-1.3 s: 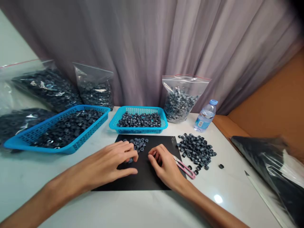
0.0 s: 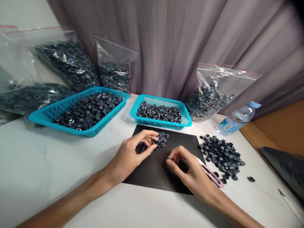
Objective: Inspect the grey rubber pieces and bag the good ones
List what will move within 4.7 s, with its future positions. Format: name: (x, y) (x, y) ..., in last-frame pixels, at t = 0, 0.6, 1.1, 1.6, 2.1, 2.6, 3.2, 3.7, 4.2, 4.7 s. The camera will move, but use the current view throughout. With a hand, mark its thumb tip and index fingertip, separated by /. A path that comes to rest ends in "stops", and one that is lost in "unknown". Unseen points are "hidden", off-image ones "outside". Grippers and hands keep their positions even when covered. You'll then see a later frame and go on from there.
handful of grey rubber pieces: (154, 142) (166, 153) (168, 155) (170, 158) (167, 158) (163, 158) (165, 160) (169, 162) (167, 160) (166, 161)
left hand: (155, 146)/(158, 136) (168, 157)/(170, 151) (171, 159)/(173, 153) (169, 154)/(175, 153) (169, 154)/(176, 152) (166, 149)/(173, 155) (168, 151)/(176, 154) (172, 157)/(176, 156) (169, 154)/(173, 156) (169, 153)/(174, 156)
right hand: (168, 161)/(170, 161) (178, 156)/(177, 158) (178, 158)/(175, 156) (178, 164)/(175, 159) (179, 162)/(176, 156) (177, 162)/(176, 158) (176, 165)/(172, 157) (175, 167)/(175, 162) (179, 161)/(178, 155) (179, 161)/(176, 155)

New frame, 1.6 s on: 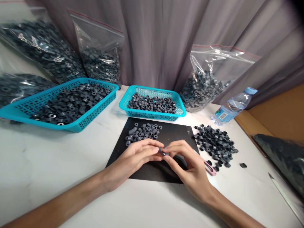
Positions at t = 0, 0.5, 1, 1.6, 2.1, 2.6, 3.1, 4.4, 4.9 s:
handful of grey rubber pieces: (160, 151) (157, 151) (153, 152) (155, 154) (159, 155) (157, 154) (156, 154) (157, 157) (155, 160)
left hand: (158, 147)/(165, 146) (158, 147)/(166, 145) (156, 143)/(163, 148) (157, 144)/(167, 146) (161, 150)/(167, 149) (159, 147)/(164, 148) (158, 146)/(165, 149) (161, 149)/(166, 152) (162, 150)/(168, 154)
right hand: (168, 157)/(164, 151) (169, 155)/(167, 149) (168, 155)/(166, 151) (166, 157)/(161, 150) (165, 160)/(165, 154) (170, 153)/(168, 148) (169, 154)/(166, 147) (165, 159)/(165, 155) (163, 161)/(161, 158)

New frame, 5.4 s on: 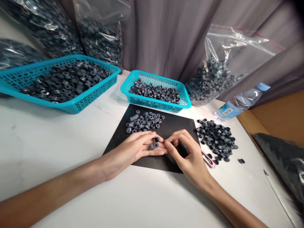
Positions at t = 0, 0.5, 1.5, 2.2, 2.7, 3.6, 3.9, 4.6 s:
handful of grey rubber pieces: (154, 145) (149, 143) (147, 140) (143, 140) (144, 144) (147, 144) stops
left hand: (156, 133)/(162, 138) (154, 133)/(163, 139) (150, 135)/(152, 144) (154, 127)/(150, 141) (151, 126)/(159, 141) (151, 132)/(158, 137) (150, 129)/(157, 135) (151, 130)/(156, 134)
right hand: (168, 143)/(167, 146) (168, 141)/(165, 139) (159, 132)/(158, 132) (161, 133)/(159, 130) (160, 137)/(152, 133) (161, 136)/(157, 128) (159, 137)/(157, 132) (160, 134)/(156, 134)

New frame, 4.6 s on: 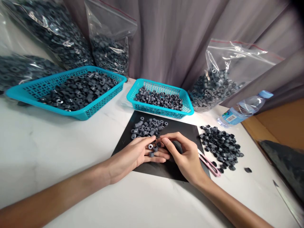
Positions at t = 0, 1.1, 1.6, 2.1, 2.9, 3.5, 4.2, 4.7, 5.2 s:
handful of grey rubber pieces: (153, 149) (151, 147) (151, 147) (152, 146) (152, 143) (146, 140) (147, 147) (152, 147) (151, 148)
left hand: (156, 136)/(161, 140) (155, 136)/(163, 143) (156, 137)/(164, 144) (156, 135)/(161, 140) (161, 139)/(164, 138) (163, 139)/(162, 142) (156, 134)/(161, 137) (154, 135)/(161, 137) (158, 136)/(162, 137)
right hand: (165, 141)/(161, 140) (163, 144)/(155, 140) (164, 141)/(160, 140) (165, 146)/(162, 145) (164, 145)/(164, 140) (166, 140)/(162, 137) (164, 143)/(161, 140) (156, 150)/(158, 145) (159, 146)/(158, 148)

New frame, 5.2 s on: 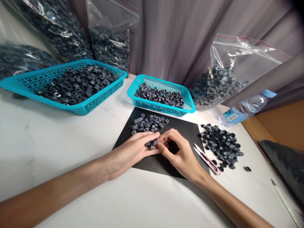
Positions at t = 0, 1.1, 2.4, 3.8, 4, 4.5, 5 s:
handful of grey rubber pieces: (152, 144) (151, 144) (160, 138) (152, 132) (153, 132) (151, 132) (152, 135)
left hand: (158, 133)/(163, 134) (163, 134)/(166, 139) (166, 131)/(163, 138) (163, 130)/(165, 132) (164, 132)/(167, 130) (164, 130)/(169, 128) (159, 127)/(165, 128)
right hand: (160, 143)/(159, 145) (169, 133)/(163, 131) (176, 129)/(176, 130) (169, 140)/(172, 125) (170, 138)/(170, 125) (171, 139)/(170, 125) (176, 136)/(173, 127)

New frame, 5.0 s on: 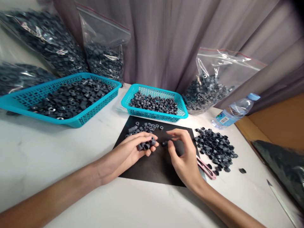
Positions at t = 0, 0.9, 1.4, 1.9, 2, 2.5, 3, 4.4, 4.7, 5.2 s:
handful of grey rubber pieces: (146, 145) (152, 143) (150, 148) (148, 150) (147, 152) (147, 155) (144, 152) (143, 154) (140, 155) (139, 154)
left hand: (153, 136)/(159, 137) (155, 141)/(163, 137) (159, 141)/(163, 147) (154, 136)/(158, 146) (154, 137)/(157, 146) (154, 140)/(158, 150) (156, 141)/(150, 155) (148, 141)/(150, 149) (148, 139)/(152, 153) (149, 139)/(146, 153)
right hand: (170, 144)/(167, 135) (167, 146)/(162, 143) (161, 149)/(158, 144) (163, 149)/(157, 144) (163, 150)/(155, 144) (167, 143)/(158, 134) (159, 131)/(153, 124) (147, 156)/(139, 144) (153, 129)/(146, 126) (139, 124)/(135, 128)

